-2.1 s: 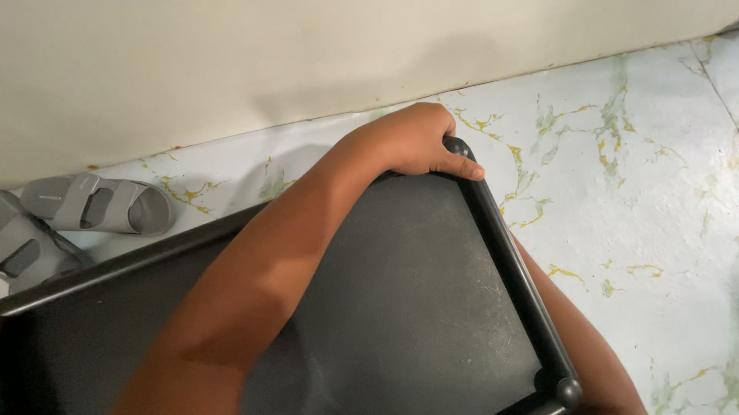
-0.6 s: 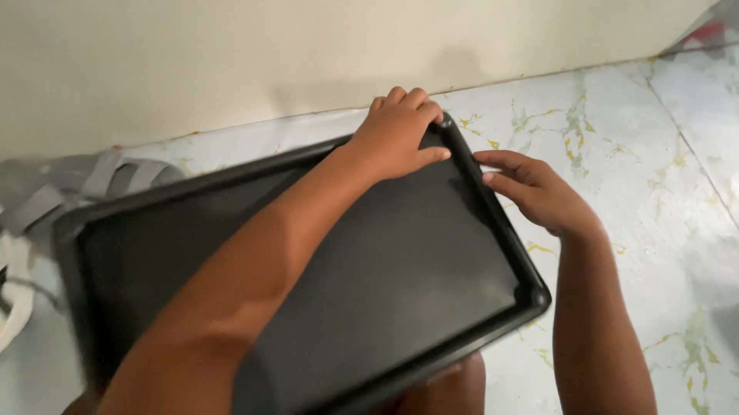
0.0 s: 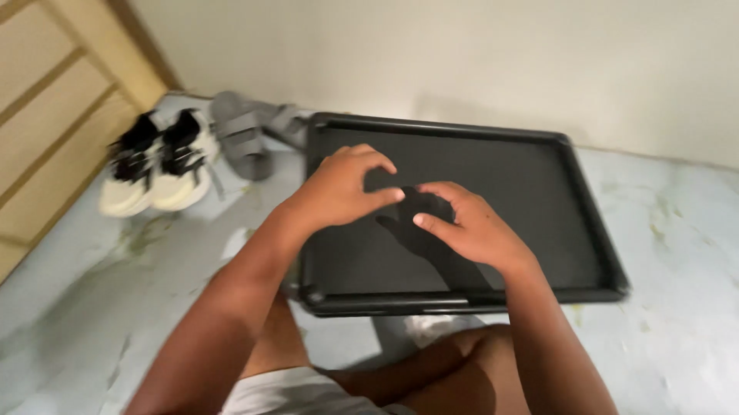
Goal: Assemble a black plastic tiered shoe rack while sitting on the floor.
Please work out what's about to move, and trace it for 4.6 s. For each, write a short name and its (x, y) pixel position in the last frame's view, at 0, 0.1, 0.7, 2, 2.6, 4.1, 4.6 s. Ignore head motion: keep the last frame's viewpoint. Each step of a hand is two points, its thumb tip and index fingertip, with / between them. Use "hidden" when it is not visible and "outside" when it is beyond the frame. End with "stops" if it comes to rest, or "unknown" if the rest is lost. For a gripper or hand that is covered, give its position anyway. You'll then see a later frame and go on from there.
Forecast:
black plastic shoe rack: (456, 213) (456, 213) (432, 206) (432, 206) (444, 208) stops
white wipe packet: (436, 329) (436, 329) (436, 329) (436, 329) (436, 329) (424, 328) (398, 308)
left hand: (394, 197)/(388, 173) (332, 160)/(328, 150) (327, 150)/(323, 129) (311, 136)/(310, 120) (302, 270)/(292, 266) (365, 288)/(361, 292) (390, 309)/(384, 306)
right hand: (417, 216)/(420, 186) (375, 206)/(377, 179) (295, 109)/(313, 105) (313, 123)/(322, 96) (507, 272)/(519, 281) (434, 321)/(447, 315) (404, 303)/(412, 304)

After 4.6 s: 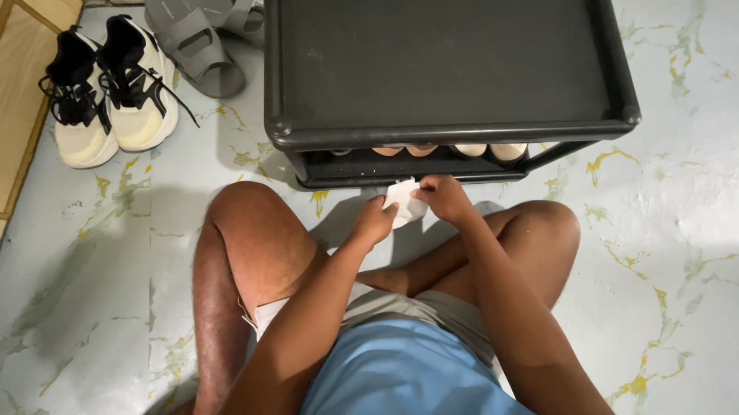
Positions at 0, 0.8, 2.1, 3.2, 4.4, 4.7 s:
white wipe packet: (405, 202) (464, 191) hidden (400, 221) stops
white cleaning wipe: hidden (403, 207) (379, 201) (289, 212) (221, 179) (221, 170)
left hand: (398, 203)/(391, 204) (402, 216)/(404, 199) (367, 179)/(366, 176) (287, 206)/(296, 208) (190, 192)/(195, 188) (189, 193)/(193, 187)
right hand: (412, 194)/(419, 194) (483, 179)/(485, 173) (390, 209)/(392, 210) (293, 213)/(291, 208) (227, 167)/(219, 172) (232, 169)/(226, 169)

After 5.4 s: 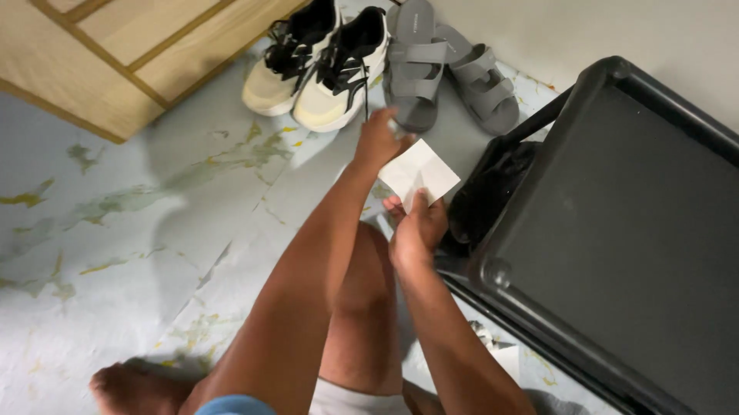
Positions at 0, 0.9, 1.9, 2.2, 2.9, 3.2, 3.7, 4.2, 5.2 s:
white cleaning wipe: (419, 175) (406, 197) (396, 203) (393, 221) (502, 292) (556, 343) (564, 319) (540, 321) (548, 357)
gray two-strap sandal: (413, 67) (398, 131) (407, 143) stops
white and black sneaker: (341, 71) (341, 71) (327, 148) (333, 147) (438, 296) (490, 380) (512, 361) (481, 337) (478, 329)
left hand: (411, 137)/(396, 109) (394, 158)/(390, 151) (335, 215)/(321, 195) (356, 163)/(326, 119) (429, 278)/(422, 264) (486, 359)/(475, 339) (534, 345)/(517, 328) (493, 307)/(496, 304) (467, 263)/(464, 271)
right hand: (421, 190)/(420, 180) (411, 210)/(405, 202) (405, 210)/(406, 203) (402, 223)/(398, 219) (497, 307)/(501, 296) (550, 348)/(544, 328) (555, 327)/(548, 312) (531, 315)/(523, 299) (554, 368)/(549, 340)

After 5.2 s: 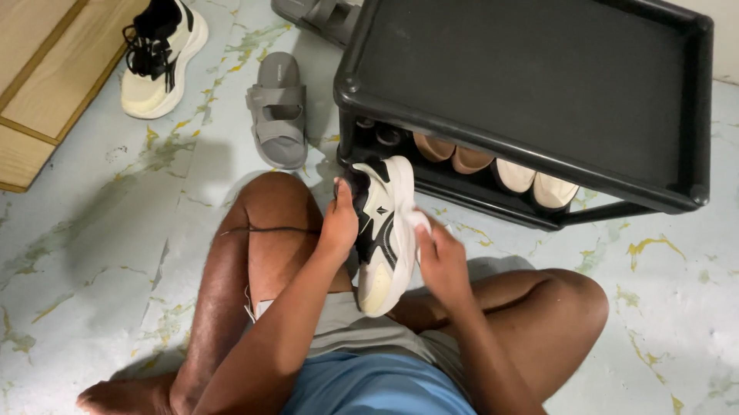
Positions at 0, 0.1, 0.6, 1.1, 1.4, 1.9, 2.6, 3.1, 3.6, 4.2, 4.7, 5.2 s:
white cleaning wipe: (418, 222) (420, 211) (429, 234) (420, 265) (407, 189) (432, 233) (417, 235) (391, 170) (419, 218) (417, 197) (424, 184) (426, 242)
white and black sneaker: (383, 236) (392, 236) (399, 241) (393, 229) (395, 229) (390, 224) stops
left hand: (342, 181)/(355, 194) (341, 182)/(362, 189) (400, 222)/(396, 220) (393, 210)/(385, 203) (394, 215)/(389, 206) (389, 206)/(380, 200) (391, 208)/(383, 199) (384, 208)/(383, 199) (391, 212)/(383, 202) (392, 213)/(385, 202) (391, 212)/(386, 202) (387, 209)/(380, 201)
right hand: (421, 226)/(418, 211) (423, 211)/(420, 196) (437, 231)/(432, 219) (430, 275)/(419, 254) (418, 182)/(414, 161) (446, 235)/(445, 222) (430, 253)/(420, 236) (395, 190)/(394, 168) (427, 241)/(414, 231) (410, 194)/(421, 187) (424, 192)/(432, 192) (425, 245)/(419, 234)

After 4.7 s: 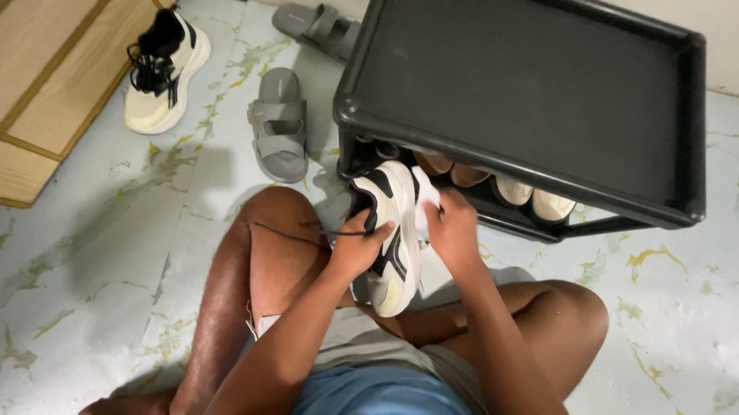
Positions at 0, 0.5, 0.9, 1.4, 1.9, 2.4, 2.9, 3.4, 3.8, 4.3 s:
white cleaning wipe: (425, 196) (426, 254) (396, 185) (425, 206) (415, 247) (429, 226) (424, 222) (421, 253) (399, 197) (422, 232)
left hand: (392, 223)/(388, 213) (388, 220)/(382, 212) (388, 222)/(382, 215) (388, 215)/(384, 213) (386, 216)/(382, 212) (401, 238)/(388, 226) (401, 268)/(398, 256) (399, 276)/(395, 263) (395, 276)/(393, 262) (402, 253)/(395, 247)
right hand: (425, 204)/(433, 204) (426, 257)/(420, 246) (399, 195)/(394, 185) (432, 226)/(422, 208) (429, 264)/(412, 244) (434, 240)/(428, 220) (430, 225)/(424, 215) (433, 265)/(421, 252) (404, 216)/(398, 200) (436, 247)/(422, 233)

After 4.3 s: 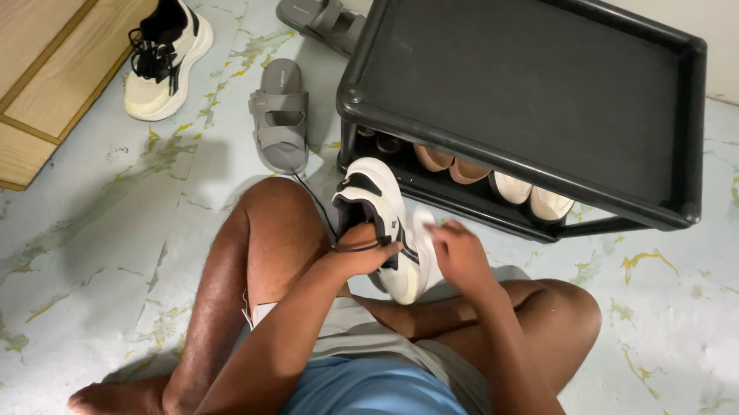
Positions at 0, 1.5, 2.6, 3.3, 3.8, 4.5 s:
white cleaning wipe: (423, 226) (380, 193) (380, 234) (381, 229) (345, 189) (347, 190)
white and black sneaker: (381, 229) (335, 212) (325, 210) (319, 209) stops
left hand: (402, 246)/(395, 240) (361, 221)/(355, 223) (349, 224)/(341, 226) (346, 220)/(338, 219) (344, 219)/(339, 221) (344, 217)/(339, 214)
right hand: (436, 241)/(423, 226) (390, 206)/(377, 191) (390, 251)/(380, 233) (393, 248)/(380, 227) (359, 210)/(344, 190) (359, 210)/(346, 188)

